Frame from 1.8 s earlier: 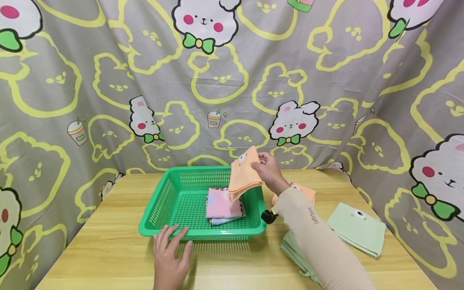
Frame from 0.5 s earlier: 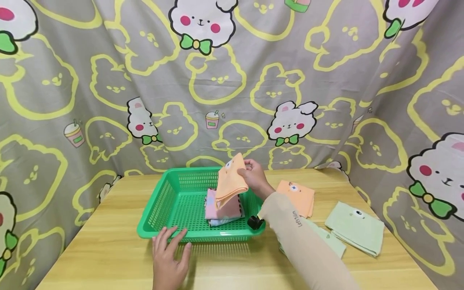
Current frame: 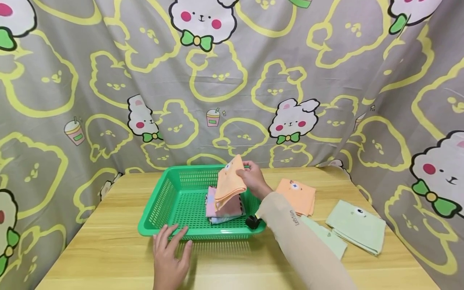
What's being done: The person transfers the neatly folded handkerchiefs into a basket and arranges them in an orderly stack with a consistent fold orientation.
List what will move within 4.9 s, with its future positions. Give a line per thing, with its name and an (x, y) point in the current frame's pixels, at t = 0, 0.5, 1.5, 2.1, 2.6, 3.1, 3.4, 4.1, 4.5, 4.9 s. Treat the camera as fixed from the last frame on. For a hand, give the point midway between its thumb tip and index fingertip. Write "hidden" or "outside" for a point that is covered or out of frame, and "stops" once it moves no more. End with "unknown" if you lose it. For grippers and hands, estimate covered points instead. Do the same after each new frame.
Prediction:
folded orange bear handkerchief: (230, 180) (229, 183) (221, 190) (224, 198) (224, 199) (224, 199) (224, 198) (224, 198) (225, 199) (227, 201)
right hand: (237, 168) (236, 170) (229, 176) (228, 180) (226, 181) (229, 180) (229, 182) (231, 185) (231, 180) (225, 186)

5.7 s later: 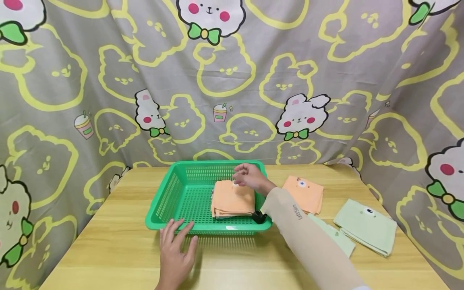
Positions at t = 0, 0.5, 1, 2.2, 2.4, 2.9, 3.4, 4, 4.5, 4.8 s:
folded orange bear handkerchief: (304, 194) (304, 194) (304, 194) (304, 194) (297, 193) (295, 193) (298, 189) (297, 185) (300, 181) (298, 179)
right hand: (233, 174) (249, 162) (275, 159) unknown

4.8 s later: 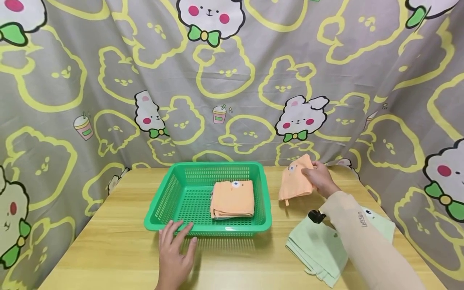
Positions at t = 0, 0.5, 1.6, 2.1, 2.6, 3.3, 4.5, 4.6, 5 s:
folded orange bear handkerchief: (297, 179) (294, 174) (289, 166) (286, 163) (281, 163) (270, 168) (250, 176) (249, 177) (245, 179)
right hand: (306, 168) (305, 161) (298, 153) (295, 149) (288, 148) (277, 154) (258, 163) (256, 164) (252, 166)

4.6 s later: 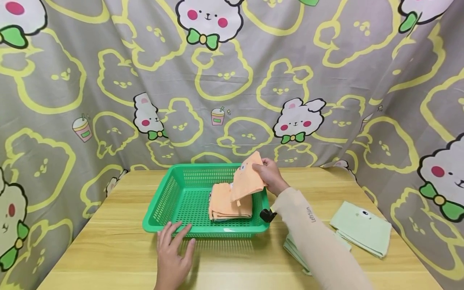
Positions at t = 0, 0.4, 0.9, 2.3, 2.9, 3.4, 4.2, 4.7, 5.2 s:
folded orange bear handkerchief: (247, 178) (243, 180) (238, 182) (227, 192) (230, 193) (231, 194) stops
right hand: (255, 165) (250, 167) (245, 168) (236, 180) (243, 172) (244, 168) (246, 163) (247, 163) (248, 159)

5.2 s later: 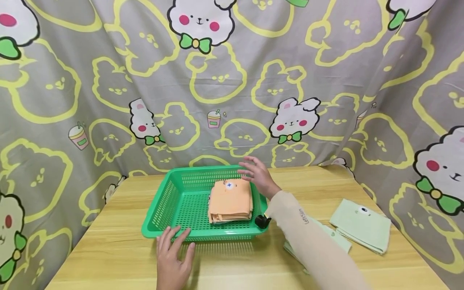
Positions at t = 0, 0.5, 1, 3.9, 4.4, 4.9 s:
folded light green handkerchief: (361, 226) (361, 226) (361, 226) (336, 205) (335, 199) (333, 195)
right hand: (245, 161) (264, 158) (294, 166) (352, 199) (349, 192) (345, 185)

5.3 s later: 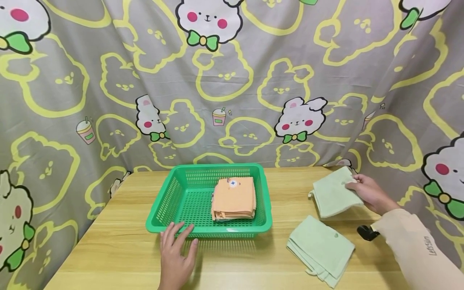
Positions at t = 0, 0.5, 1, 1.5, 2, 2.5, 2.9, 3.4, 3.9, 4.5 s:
folded light green handkerchief: (336, 193) (330, 187) (325, 182) (319, 178) (313, 175) (302, 173) (295, 171) (288, 170) (281, 169) (273, 170)
right hand: (347, 183) (342, 177) (337, 172) (331, 169) (324, 165) (313, 163) (308, 161) (299, 159) (293, 158) (284, 158)

